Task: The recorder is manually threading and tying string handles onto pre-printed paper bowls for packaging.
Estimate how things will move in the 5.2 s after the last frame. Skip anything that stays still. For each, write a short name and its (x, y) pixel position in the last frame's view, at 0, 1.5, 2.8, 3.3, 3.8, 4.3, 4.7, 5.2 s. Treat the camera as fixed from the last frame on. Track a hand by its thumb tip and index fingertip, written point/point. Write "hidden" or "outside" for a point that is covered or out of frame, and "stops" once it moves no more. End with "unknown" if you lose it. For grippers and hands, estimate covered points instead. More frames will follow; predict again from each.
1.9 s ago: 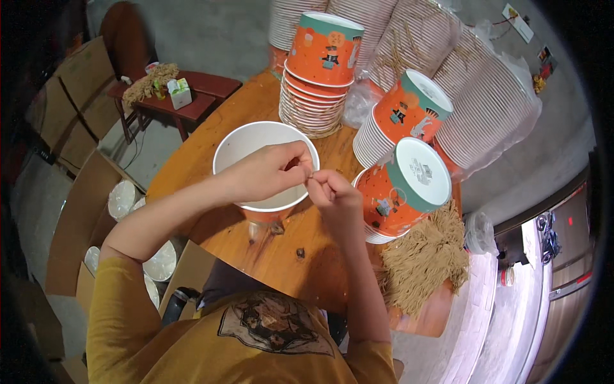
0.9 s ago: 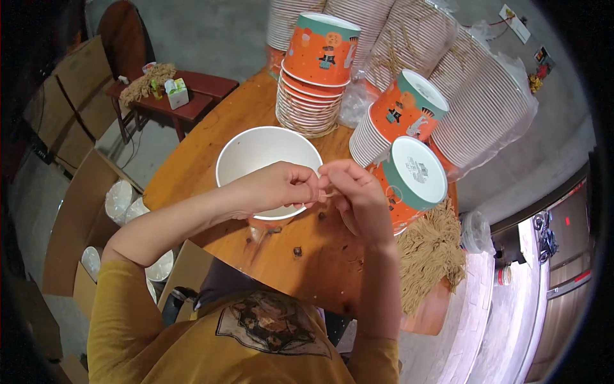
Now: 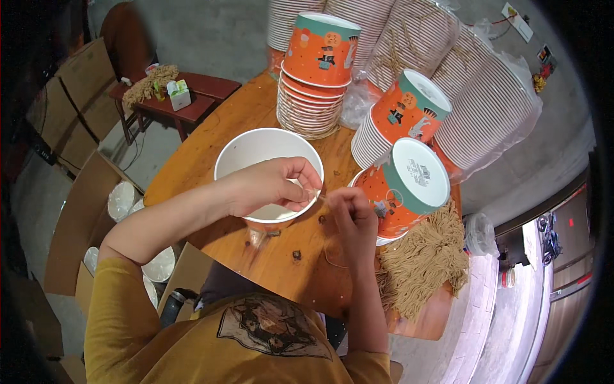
orange printed paper bowl: (269, 176) (278, 173) (274, 171) (274, 171) (276, 173) (278, 174) stops
left hand: (310, 197)/(317, 188) (311, 205)/(310, 200) (310, 193)/(303, 187) (313, 195)/(311, 184) (314, 195)/(313, 183) (318, 198)/(314, 188) (319, 200)/(316, 189) (319, 206)/(320, 193)
right hand: (329, 199)/(329, 197) (319, 196)/(324, 195) (314, 201)/(322, 199) (321, 195)/(325, 195) (322, 202)/(329, 196) (327, 196)/(324, 203) (338, 193)/(329, 201) (331, 198)/(329, 202)

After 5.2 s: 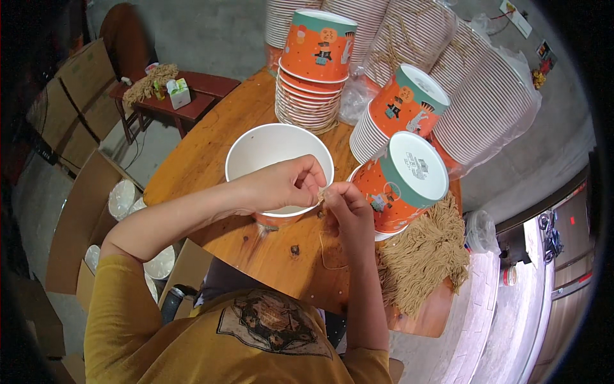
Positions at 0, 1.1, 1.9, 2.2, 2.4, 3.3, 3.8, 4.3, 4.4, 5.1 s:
orange printed paper bowl: (279, 170) (277, 166) (274, 166) (276, 167) (275, 167) (289, 161) (303, 174) (307, 172) (306, 172) (296, 175)
tan string handle: (321, 194) (326, 197) (323, 197) (322, 199) (318, 194) (316, 200) (290, 181) (292, 182) (290, 185) (297, 161)
left hand: (317, 200)/(318, 188) (312, 189)/(308, 189) (305, 186)/(314, 179) (310, 193)/(320, 180) (314, 192)/(325, 174) (273, 206)/(281, 198) (273, 192)/(268, 187) (269, 201)/(267, 194) (270, 206)/(272, 197) (269, 181)/(258, 177)
right hand: (329, 192)/(327, 197) (316, 201)/(326, 190) (320, 202)/(326, 202) (318, 204)/(326, 200) (316, 205)/(325, 195) (335, 206)/(339, 201) (302, 176)/(306, 176) (306, 171)/(314, 171) (304, 171)/(312, 171) (327, 144)/(315, 144)

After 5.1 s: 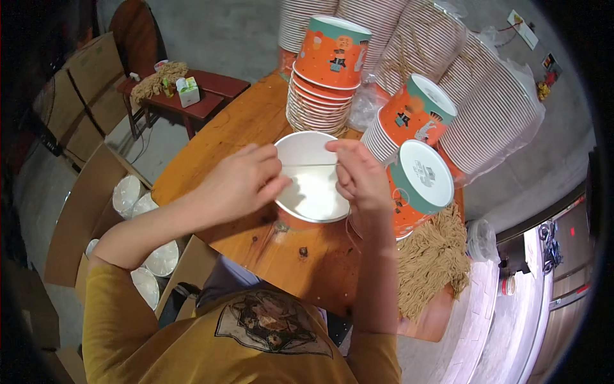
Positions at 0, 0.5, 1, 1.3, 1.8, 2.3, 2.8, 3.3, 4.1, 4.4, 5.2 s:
orange printed paper bowl: (309, 179) (304, 162) (303, 164) (303, 164) (303, 164) (302, 162) (303, 162) (299, 165) (303, 168) (302, 169) (309, 175)
tan string handle: (312, 165) (338, 163) (352, 168) (351, 175) (349, 176) (346, 169) (346, 169) (343, 169) (340, 175) (345, 181) (346, 188)
left hand: (283, 183)/(272, 178) (294, 150)/(293, 137) (310, 241)/(316, 229) (292, 237)/(294, 225) (316, 222)/(320, 204) (315, 201)/(319, 188) (318, 196)/(323, 182) (324, 183)/(319, 180) (328, 187)/(324, 188) (339, 189)/(337, 189) (341, 203)/(336, 207)
right hand: (342, 150)/(330, 149) (376, 174)/(364, 165) (377, 182)/(372, 173) (356, 207)/(359, 193) (321, 230)/(321, 220) (332, 212)/(338, 211) (332, 203)/(336, 206) (337, 199)/(341, 201) (326, 193)/(325, 198) (349, 191)/(349, 187) (348, 192)/(352, 186)

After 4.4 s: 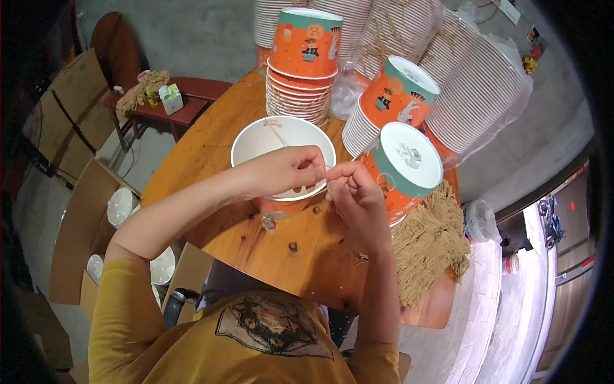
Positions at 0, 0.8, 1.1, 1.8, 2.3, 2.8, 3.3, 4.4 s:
tan string handle: (326, 171) (328, 178) (332, 187) (334, 185) (330, 188) (335, 180) (332, 178) (327, 181)
left hand: (321, 180)/(319, 180) (324, 194)/(320, 199) (325, 190)/(327, 192) (321, 200)/(323, 200) (316, 200)/(323, 196) (323, 203)/(320, 201) (323, 196)/(328, 194) (312, 202)/(312, 193)
right hand: (331, 181)/(331, 177) (332, 182)/(335, 175) (334, 204)/(341, 195) (330, 202)/(337, 202) (327, 205)/(335, 204) (330, 202)/(337, 202) (319, 208)/(326, 207) (324, 200)/(330, 201)

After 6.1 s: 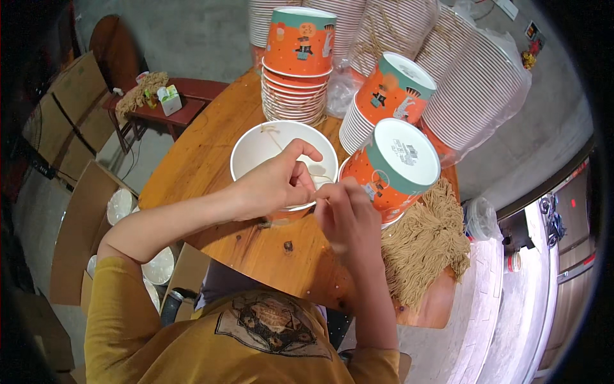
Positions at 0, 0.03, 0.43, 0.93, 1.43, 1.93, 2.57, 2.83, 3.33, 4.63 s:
orange printed paper bowl: (284, 168) (284, 168) (284, 168) (286, 168) (285, 168) (286, 167) (285, 164) (289, 166) (289, 171) (270, 179)
tan string handle: (323, 179) (324, 179) (322, 190) (321, 187) (326, 178) (317, 174) (313, 170) (313, 171) (289, 162) (266, 185)
left hand: (312, 197)/(316, 165) (313, 197)/(316, 165) (311, 199)/(317, 167) (313, 200)/(318, 170) (310, 199)/(321, 179) (311, 196)/(306, 194) (301, 190)/(300, 185) (285, 209)/(290, 196) (270, 203)/(266, 197) (232, 176)/(234, 168)
right hand: (326, 199)/(325, 196) (326, 198)/(325, 195) (326, 199)/(326, 198) (321, 203)/(330, 195) (322, 202)/(329, 197) (329, 209)/(335, 202) (321, 221)/(326, 209) (332, 205)/(334, 187) (294, 182)/(298, 178) (280, 216)/(281, 193)

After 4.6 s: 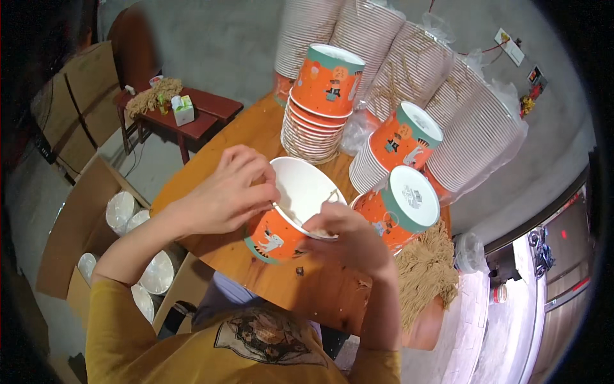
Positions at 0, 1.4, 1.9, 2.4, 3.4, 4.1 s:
orange printed paper bowl: (293, 209) (329, 77) stops
orange printed paper bowl: (398, 206) (396, 209) (402, 195) (326, 171) (292, 208) (313, 212)
left hand: (265, 205)/(269, 199) (382, 206)/(386, 192) (399, 176)/(396, 171) (269, 143)/(274, 143) (252, 207)/(254, 199) (299, 283)/(310, 271)
right hand: (304, 245)/(308, 226) (307, 233)/(309, 225) (364, 252)/(367, 247) (409, 252)/(411, 249) (380, 274)/(382, 270) (304, 280)/(303, 281)

